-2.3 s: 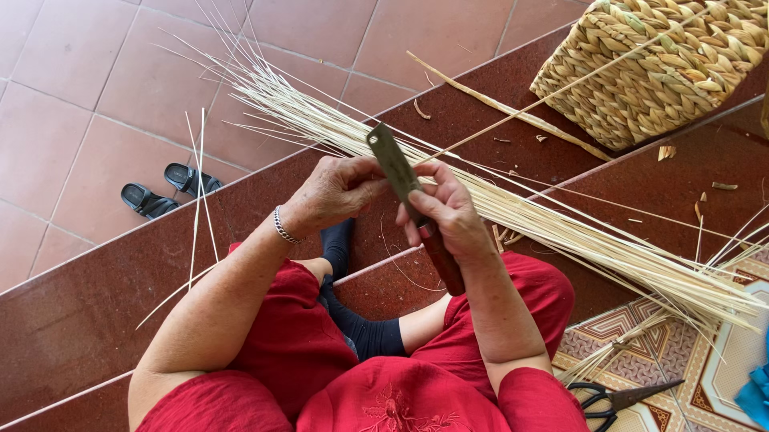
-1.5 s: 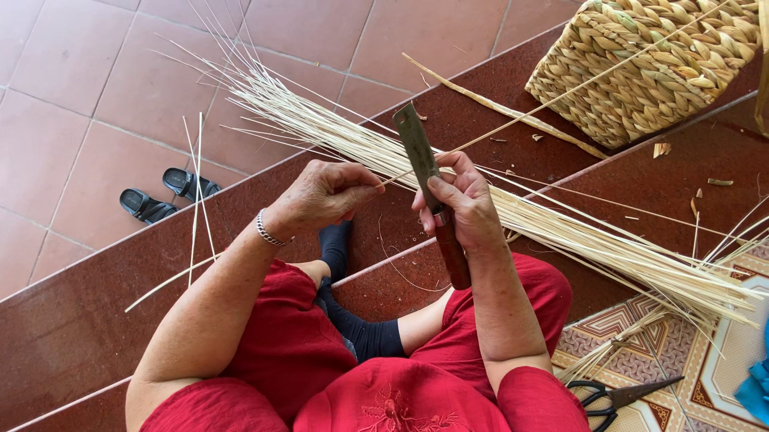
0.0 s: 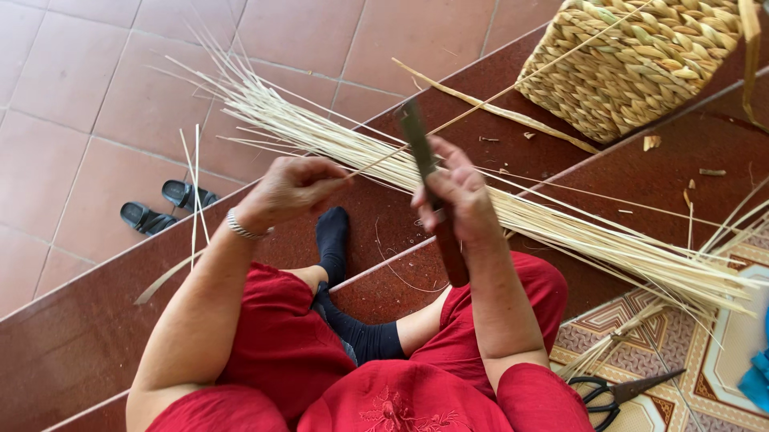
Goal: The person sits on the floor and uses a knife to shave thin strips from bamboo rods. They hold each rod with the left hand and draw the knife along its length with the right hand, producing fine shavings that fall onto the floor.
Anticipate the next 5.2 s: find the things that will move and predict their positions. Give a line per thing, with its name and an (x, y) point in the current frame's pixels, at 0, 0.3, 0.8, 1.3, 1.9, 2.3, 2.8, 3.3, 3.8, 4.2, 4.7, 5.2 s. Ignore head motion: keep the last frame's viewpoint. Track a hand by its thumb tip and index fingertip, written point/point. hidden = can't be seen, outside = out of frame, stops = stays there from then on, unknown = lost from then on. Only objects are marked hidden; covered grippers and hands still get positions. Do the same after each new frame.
knife with wooden handle: (435, 196) (438, 190) (400, 214) (421, 200) (475, 175) (406, 211) (439, 192) (405, 213) (413, 206) (430, 194) (415, 205) (438, 190)
long thin bamboo rod: (445, 126) (456, 136) (450, 151) (456, 144) (433, 154) (451, 144) (456, 141) (456, 142) (455, 139) (452, 142) (451, 143) (418, 161)
left hand: (345, 185)/(349, 183) (354, 188)/(362, 188) (363, 192)/(368, 188) (358, 193)/(361, 189) (340, 194)/(341, 191) (363, 188)/(370, 184) (350, 199)/(358, 196) (357, 199)/(365, 197) (358, 201)/(364, 200) (355, 203)/(358, 203) (359, 195)/(364, 190) (347, 198)/(348, 199)
right hand: (432, 171)/(425, 140) (437, 170)/(433, 144) (394, 192)/(389, 171) (420, 178)/(414, 168) (481, 151)/(479, 133) (402, 189)/(395, 175) (436, 170)/(431, 154) (400, 194)/(395, 176) (409, 187)/(405, 169) (429, 172)/(427, 158) (410, 187)/(405, 173) (438, 169)/(438, 153)

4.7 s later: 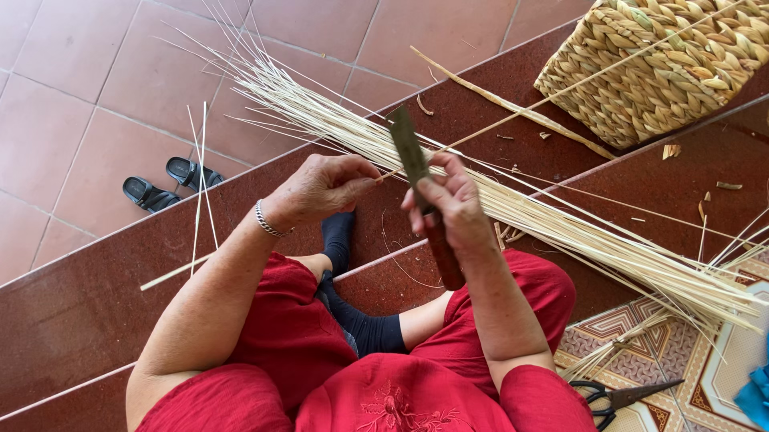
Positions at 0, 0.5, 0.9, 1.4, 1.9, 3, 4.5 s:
knife with wooden handle: (428, 199) (452, 185) (435, 193) (464, 181) (482, 173) (523, 169) (449, 189)
long thin bamboo rod: (469, 137) (433, 154) (479, 136) (438, 152) (447, 148) (502, 130) (408, 140)
left hand: (371, 185)/(377, 181) (359, 188)/(360, 189) (368, 187)/(373, 178) (349, 184)/(352, 181) (335, 185)/(341, 174) (292, 153)/(289, 150) (341, 147)/(346, 143)
right hand: (424, 181)/(419, 165) (454, 163)/(455, 147) (433, 172)/(433, 159) (466, 157)/(468, 142) (488, 148)/(492, 137) (534, 144)/(537, 126) (450, 172)/(451, 134)

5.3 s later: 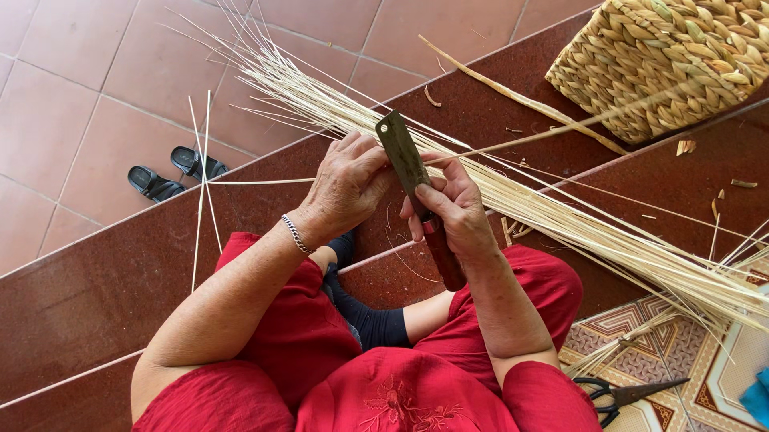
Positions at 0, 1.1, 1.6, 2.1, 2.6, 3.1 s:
knife with wooden handle: (422, 202) (498, 171) (465, 186) (496, 174) (448, 193) (497, 178)
long thin bamboo rod: (481, 151) (471, 147) (434, 162) (426, 161) (384, 189) (373, 185)
left hand: (394, 173)/(400, 158) (369, 171)/(369, 162) (393, 176)/(395, 169) (377, 175)/(378, 169) (405, 181)/(410, 173) (386, 184)/(391, 177)
right hand: (421, 186)/(418, 159) (507, 152)/(511, 142) (469, 166)/(470, 155) (502, 152)/(505, 144) (449, 177)/(451, 166) (503, 159)/(507, 146)

